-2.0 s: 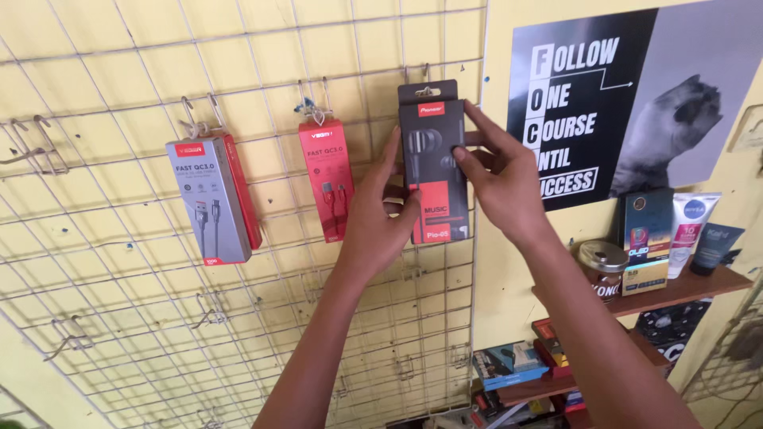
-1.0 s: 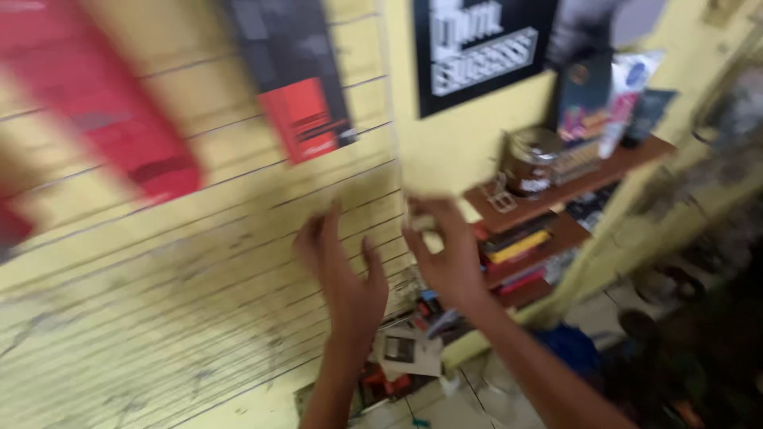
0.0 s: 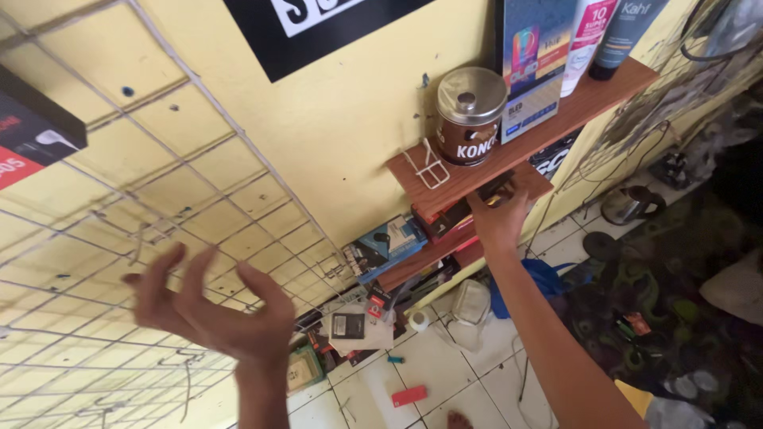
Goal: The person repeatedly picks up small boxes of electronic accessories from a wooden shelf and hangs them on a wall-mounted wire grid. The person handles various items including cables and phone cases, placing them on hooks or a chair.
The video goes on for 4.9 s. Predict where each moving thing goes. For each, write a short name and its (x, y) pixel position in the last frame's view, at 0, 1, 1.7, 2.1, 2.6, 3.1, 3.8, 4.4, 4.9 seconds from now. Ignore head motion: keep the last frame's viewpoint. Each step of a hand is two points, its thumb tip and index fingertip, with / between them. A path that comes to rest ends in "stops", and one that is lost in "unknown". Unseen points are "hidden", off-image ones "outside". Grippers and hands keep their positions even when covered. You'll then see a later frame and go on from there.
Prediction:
black and red Pio-05 earphone box: (475, 204) (349, 302) outside outside stops
yellow and black data cable box: (470, 214) (470, 214) (470, 214) (470, 214) (470, 214) (470, 214) (424, 273) (216, 278) (211, 263)
left hand: (240, 269)/(217, 253) (347, 347)/(284, 275) unknown
right hand: (466, 192)/(505, 179) (371, 313)/(387, 208) unknown

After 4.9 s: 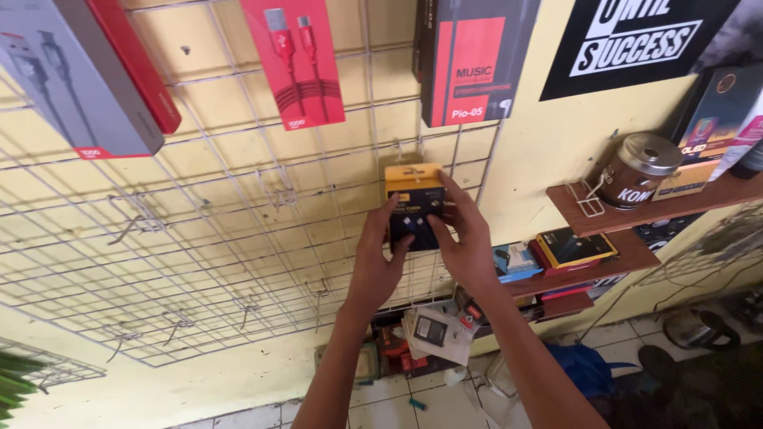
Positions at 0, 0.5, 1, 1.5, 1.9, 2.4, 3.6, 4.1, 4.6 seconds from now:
yellow and black data cable box: (575, 247) (575, 247) (575, 247) (575, 247) (578, 291) (436, 278) (400, 222) stops
black and maroon PIO-01 earphone box: hidden hidden hidden hidden (575, 254) (575, 254) (575, 254) (575, 254) (595, 263)
left hand: (410, 240)/(395, 196) (430, 302)/(416, 269) (576, 295)/(559, 249) (585, 298)/(559, 256) (572, 382)/(553, 323) (428, 307)/(407, 256) (440, 307)/(432, 280) (568, 291)/(567, 246) (560, 276)/(572, 247)
right hand: (430, 221)/(442, 175) (481, 289)/(494, 256) (592, 286)/(612, 265) (589, 282)/(607, 265) (585, 310)/(609, 295) (452, 296)/(471, 250) (481, 293)/(492, 263) (605, 291)/(625, 275) (600, 275)/(616, 264)

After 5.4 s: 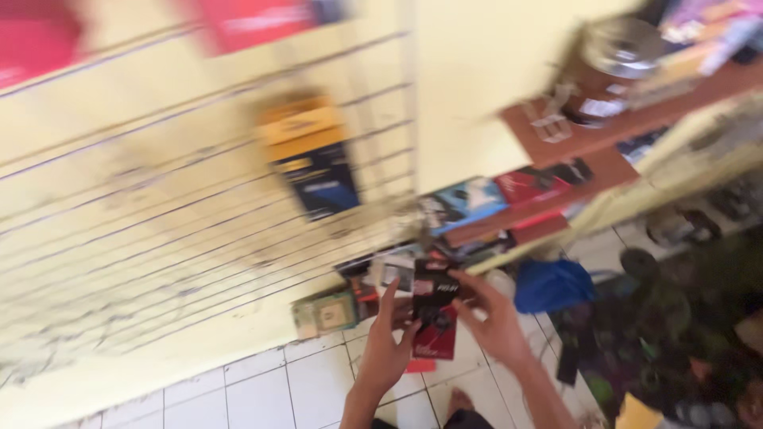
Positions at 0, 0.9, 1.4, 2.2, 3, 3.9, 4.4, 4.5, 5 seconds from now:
black and maroon PIO-01 earphone box: (435, 310) (168, 196) (182, 175) (182, 168) stops
black and maroon PIO-01 earphone box: (542, 182) (542, 182) (542, 182) (542, 182) (542, 182) (587, 192) (521, 266) (484, 288) (300, 336)
left hand: (419, 322)/(399, 275) (166, 224)/(112, 175) (174, 209)/(125, 162) (224, 287)/(210, 271) (546, 272)/(533, 230) (586, 278)/(566, 232) (497, 300)/(447, 256) (462, 307)/(428, 263) (288, 351)/(269, 331)
right hand: (457, 301)/(455, 272) (205, 194)/(180, 152) (217, 177)/(197, 131) (305, 277)/(303, 241) (592, 247)/(605, 222) (612, 188)/(641, 175) (536, 287)/(576, 263) (494, 304)/(519, 282) (327, 351)/(306, 348)

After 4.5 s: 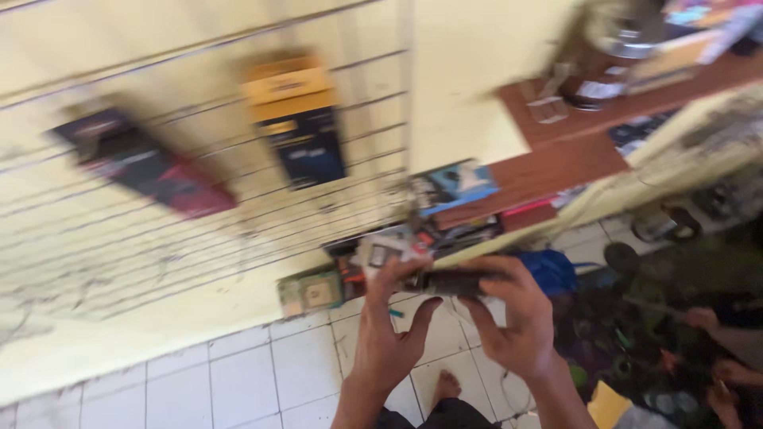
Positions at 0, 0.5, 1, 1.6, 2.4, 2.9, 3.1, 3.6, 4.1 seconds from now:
black and maroon PIO-01 earphone box: (453, 282) (259, 332) (200, 342) (179, 329) (115, 179) (122, 178) stops
left hand: (432, 301)/(398, 257) (251, 345)/(227, 327) (202, 360)/(170, 332) (179, 345)/(143, 316) (121, 188)/(22, 136) (199, 246)/(160, 224) (265, 283)/(240, 262) (402, 279)/(377, 242) (454, 264)/(414, 220)
right hand: (463, 298)/(486, 278) (289, 346)/(265, 343) (222, 361)/(209, 338) (199, 353)/(170, 336) (167, 169)/(148, 121) (242, 251)/(233, 219) (336, 274)/(336, 251) (476, 236)/(487, 213) (474, 213)/(487, 187)

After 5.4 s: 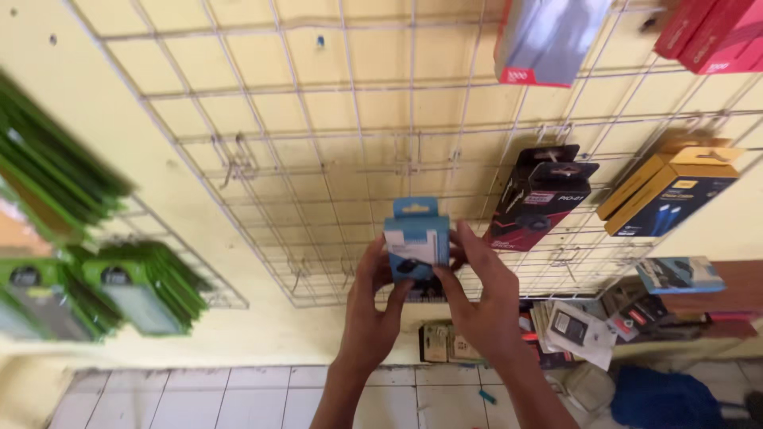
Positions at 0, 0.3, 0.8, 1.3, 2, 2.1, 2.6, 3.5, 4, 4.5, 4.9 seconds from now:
light blue earphone box: (416, 247) (409, 212) (408, 193) (411, 167) stops
light blue earphone box: (680, 274) (680, 274) (680, 274) (680, 274) (680, 274) (680, 274) (717, 295) (511, 346) (386, 235) (405, 197) (415, 210)
left hand: (406, 280)/(380, 234) (403, 243)/(383, 193) (398, 221)/(384, 179) (387, 249)/(366, 212) (608, 392)/(605, 354) (644, 376)/(623, 326) (681, 371)/(655, 316) (492, 374)/(460, 320) (384, 267)/(364, 217) (401, 228)/(385, 183) (398, 254)/(377, 221)
right hand: (439, 267)/(460, 217) (431, 229)/(448, 180) (427, 215)/(450, 172) (441, 258)/(468, 212) (681, 382)/(691, 363) (703, 358)/(727, 342) (702, 321)/(735, 302) (527, 364)/(531, 317) (414, 258)/(430, 209) (425, 218)/(441, 171) (439, 253)/(471, 209)

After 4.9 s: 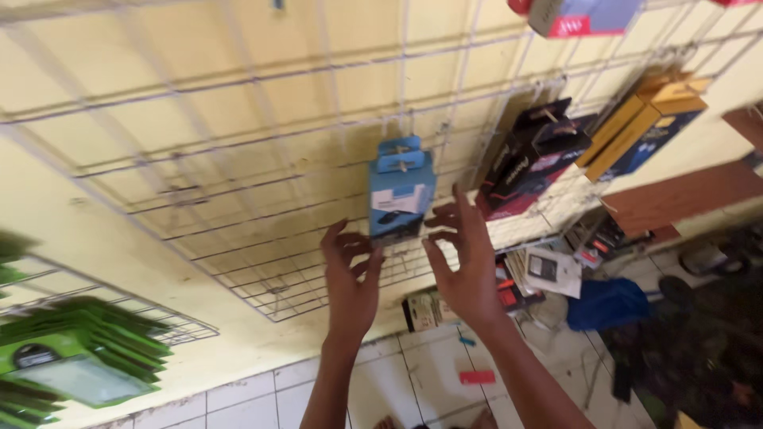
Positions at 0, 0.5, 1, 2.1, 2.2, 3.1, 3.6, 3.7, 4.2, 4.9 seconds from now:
black Fast QC3.0 cable pack: (600, 242) (600, 242) (616, 245) (632, 332) (624, 320) (401, 225) (398, 226) (399, 224) (418, 208) (377, 224)
left hand: (379, 252)/(347, 220) (518, 368)/(515, 354) (618, 276)/(585, 244) (596, 355)/(597, 310) (577, 343)/(574, 298) (385, 255)/(365, 199) (381, 247)/(368, 194) (382, 243)/(366, 190) (400, 251)/(366, 211) (383, 271)/(362, 239)
right hand: (427, 241)/(454, 187) (570, 323)/(573, 302) (644, 307)/(639, 295) (610, 357)/(570, 318) (586, 340)/(554, 293) (397, 231)/(419, 162) (409, 227)/(431, 168) (408, 224)/(427, 168) (420, 235)/(444, 186) (406, 258)/(413, 222)

